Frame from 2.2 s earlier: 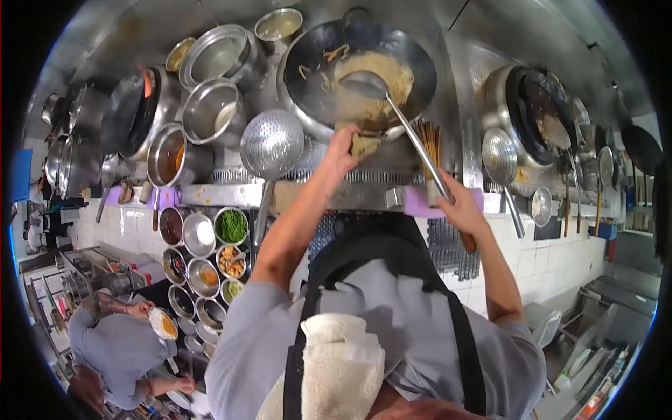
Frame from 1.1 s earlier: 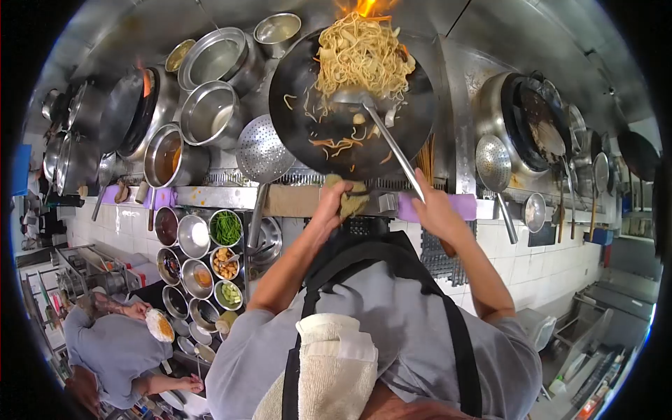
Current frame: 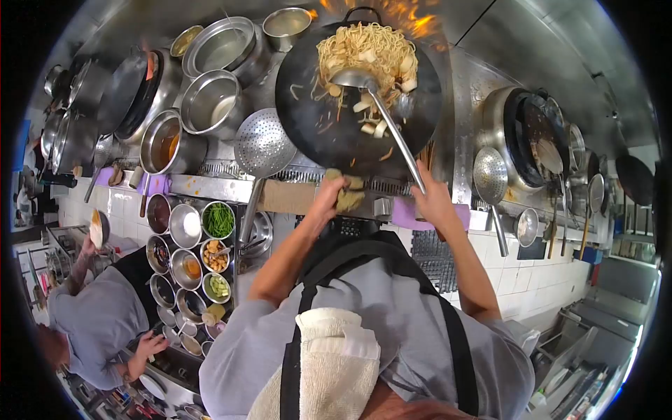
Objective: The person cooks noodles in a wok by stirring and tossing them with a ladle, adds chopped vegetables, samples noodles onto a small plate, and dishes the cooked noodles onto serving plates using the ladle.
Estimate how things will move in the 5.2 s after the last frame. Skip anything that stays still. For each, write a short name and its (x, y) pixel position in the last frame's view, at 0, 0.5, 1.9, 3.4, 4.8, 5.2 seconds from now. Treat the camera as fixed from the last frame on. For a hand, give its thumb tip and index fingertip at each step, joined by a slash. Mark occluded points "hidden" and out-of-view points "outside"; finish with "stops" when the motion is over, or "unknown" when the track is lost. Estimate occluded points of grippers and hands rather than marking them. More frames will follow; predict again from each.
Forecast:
black wok: (359, 97) (361, 75) (364, 85) (365, 82) (366, 73) (366, 73)
long steel ladle with wooden grip: (391, 124) (423, 99) (399, 139) (400, 126) (436, 120) (420, 102)
olive-yellow cloth: (349, 194) (331, 148) (359, 160) (360, 161) (346, 155) (329, 184)
stir-fried noodles: (368, 60) (361, 85) (366, 85) (372, 77) stops
left hand: (351, 178)/(355, 173) (344, 147)/(329, 137) (357, 145)/(363, 143) (358, 151)/(364, 147) (345, 136)/(351, 139) (317, 167)/(336, 168)
right hand: (416, 191)/(421, 164) (424, 140)/(422, 132) (428, 195)/(428, 167) (430, 181)/(431, 154) (440, 169)/(449, 149) (418, 135)/(416, 128)

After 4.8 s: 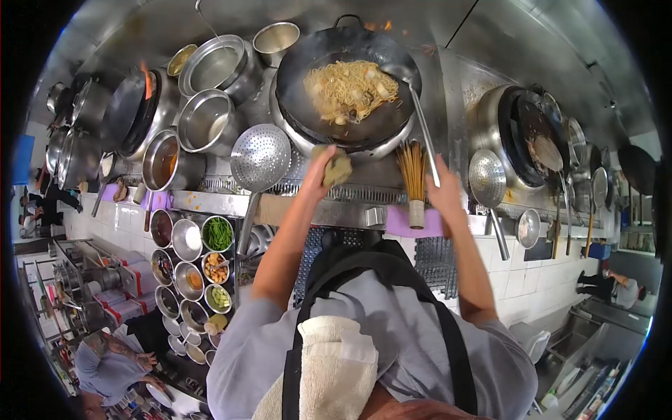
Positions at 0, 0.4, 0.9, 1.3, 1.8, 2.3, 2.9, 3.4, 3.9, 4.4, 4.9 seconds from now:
black wok: (349, 84) (349, 84) (347, 85) (348, 96) (345, 99) (346, 99) (347, 95) (348, 86) stops
long steel ladle with wooden grip: (422, 126) (403, 109) (376, 138) (384, 152) (385, 160) (385, 164) (375, 164) (398, 170) (396, 142) (310, 209) (251, 241)
olive-yellow cloth: (335, 167) (319, 196) (349, 151) (349, 176) (350, 166) (349, 172) (347, 162) (319, 169) (296, 197) (296, 204) (296, 204)
stir-fried noodles: (351, 90) (351, 90) (349, 95) (353, 92) (348, 109) (351, 109) (350, 102) (346, 98) stops
left hand: (332, 149)/(340, 151) (305, 180)/(325, 180) (345, 139)/(350, 140) (345, 167)/(354, 162) (343, 152)/(355, 153) (343, 156)/(353, 156) (338, 148)/(347, 147) (322, 178)/(305, 157) (300, 225)/(288, 209) (253, 327)/(250, 331) (216, 317)/(209, 331)
right hand: (428, 176)/(437, 154) (403, 143)/(402, 136) (426, 187)/(420, 160) (420, 213)/(420, 184) (424, 221)/(421, 190) (427, 228)/(422, 197) (402, 238)/(410, 210) (399, 243)/(405, 221) (409, 202)/(409, 182) (379, 248)/(363, 238) (312, 288)/(302, 271)

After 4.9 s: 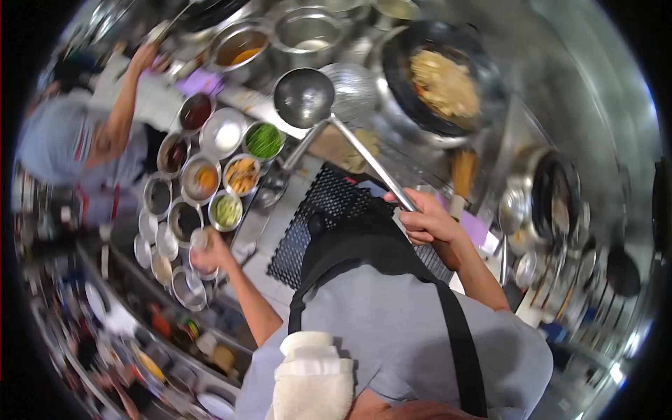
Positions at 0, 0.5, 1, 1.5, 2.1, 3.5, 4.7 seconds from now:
long steel ladle with wooden grip: (355, 145) (483, 133) (505, 129) (496, 90) (408, 1) (264, 40) (445, 97)
squeeze bottle with yellowish top: (203, 244) (371, 86) (450, 76) (431, 79) (210, 240) stops
left hand: (211, 231)/(196, 244) (376, 103)/(363, 75) (450, 89)/(445, 73) (446, 87)/(433, 68) (217, 235)/(201, 235) (292, 262)/(291, 262) (269, 144)/(262, 142)
right hand: (405, 217)/(391, 199) (480, 190)/(477, 170) (502, 171)/(497, 159) (502, 118)/(492, 109) (426, 14)/(410, 12) (287, 48)/(291, 48) (478, 150)/(464, 135)

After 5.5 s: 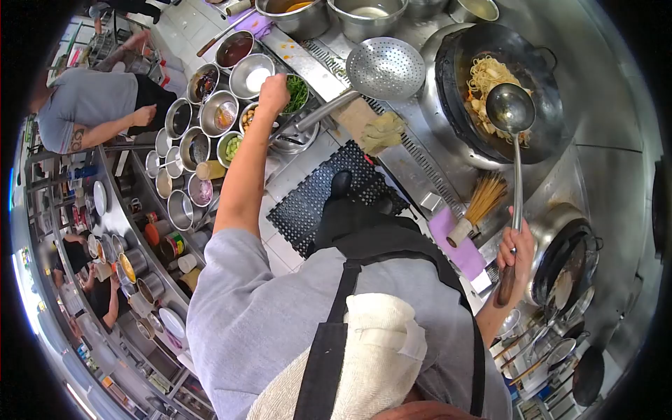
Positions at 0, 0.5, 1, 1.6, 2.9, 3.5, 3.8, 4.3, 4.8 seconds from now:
black wok: (502, 92) (502, 92) (502, 92) (502, 92) (502, 92) (502, 100) (498, 104) stops
long steel ladle with wooden grip: (518, 173) (516, 179) (518, 176) (538, 192) (520, 196) (506, 165) (500, 170) (503, 167) (498, 185)
olive-yellow cloth: (382, 131) (382, 131) (382, 131) (382, 131) (432, 130) (451, 145) (446, 149) (456, 149) (456, 148)
stir-fried noodles: (491, 90) (491, 90) (491, 90) (491, 90) (491, 90) (517, 109) (523, 99) (509, 110) (512, 117)
handful of chopped green scallions: hidden hidden (294, 67) (556, 124) (556, 124) (544, 113) (546, 109) hidden hidden
left hand: (282, 88)/(284, 84) (279, 91)/(283, 82) (285, 69)/(284, 65) (519, 86)/(525, 78) (449, 113)/(456, 131) (467, 138)/(469, 140) (462, 139)/(465, 145) (473, 139)/(474, 145) (472, 139)/(474, 143)
right hand: (516, 226)/(513, 209) (514, 232)/(510, 214) (511, 235)/(510, 215) (515, 233)/(522, 215) (482, 249)/(499, 233) (485, 219)/(504, 200) (482, 229)/(501, 210) (484, 222)/(503, 205) (485, 264)/(499, 237)

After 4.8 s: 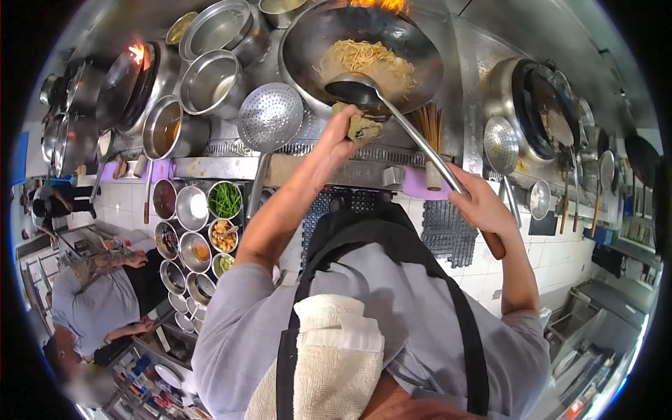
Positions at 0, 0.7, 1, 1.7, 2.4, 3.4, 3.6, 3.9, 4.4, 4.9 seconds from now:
black wok: (362, 61) (362, 60) (363, 68) (368, 44) (368, 44) (368, 57) (366, 71) (365, 47) (367, 41) (363, 52)
long steel ladle with wooden grip: (404, 126) (405, 123) (403, 94) (450, 87) (380, 69) (401, 104) (406, 97) (416, 99) (385, 56) (431, 117)
olive-yellow cloth: (361, 126) (364, 126) (354, 167) (329, 165) (355, 119) (363, 126) (356, 169) (359, 113) (336, 153) (369, 118)
stir-fried noodles: (365, 67) (375, 69) (374, 23) (369, 47) (367, 52) (372, 58) (380, 24) (369, 57) (370, 50) (378, 59)
handful of chopped green scallions: hidden (379, 71) (387, 31) (373, 66) hidden hidden hidden hidden hidden hidden
left hand: (360, 111)/(366, 111) (362, 110)/(368, 111) (354, 151)/(362, 147) (327, 148)/(342, 144) (351, 96)/(365, 99) (364, 112)/(370, 111) (359, 152)/(365, 145) (359, 95)/(365, 95) (327, 134)/(343, 134) (370, 103)/(374, 101)
right hand: (451, 192)/(446, 160) (449, 190)/(446, 158) (427, 153)/(432, 124) (451, 131)/(461, 113) (401, 102)/(396, 80) (433, 158)/(435, 128) (434, 158)/(439, 129) (453, 178)/(452, 151) (402, 89)/(395, 79) (472, 191)/(468, 161)

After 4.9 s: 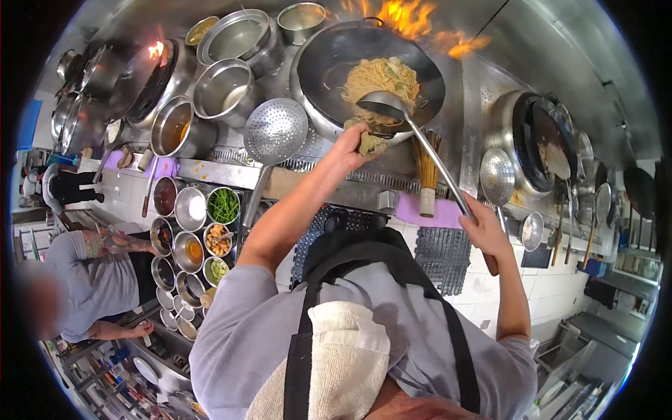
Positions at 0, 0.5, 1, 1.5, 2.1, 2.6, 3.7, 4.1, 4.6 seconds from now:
black wok: (370, 78) (368, 96) (370, 97) (372, 83) (374, 81) (372, 73) (373, 69) (371, 81) (371, 82)
long steel ladle with wooden grip: (427, 145) (407, 151) (410, 130) (404, 119) (407, 130) (435, 151) (391, 108) (412, 149) (404, 141)
olive-yellow cloth: (370, 142) (363, 183) (359, 182) (364, 169) (364, 160) (362, 138) (362, 131) (368, 146) (367, 149)
stir-fried noodles: (381, 86) (380, 77) (385, 64) (379, 62) (377, 77) (375, 78) (382, 77) (383, 89) (374, 88)
left hand: (371, 128)/(376, 126) (363, 169)/(370, 163) (358, 170)/(365, 159) (363, 156)/(371, 154) (363, 150)/(371, 146) (361, 124)/(367, 125) (362, 112)/(370, 115) (367, 131)/(375, 130) (365, 138)/(373, 138)
right hand: (462, 219)/(460, 190) (436, 211)/(440, 181) (436, 196)/(440, 167) (429, 180)/(433, 155) (432, 191)/(436, 165) (466, 213)/(468, 187) (424, 156)/(422, 129) (449, 210)/(449, 181) (429, 196)/(435, 167)

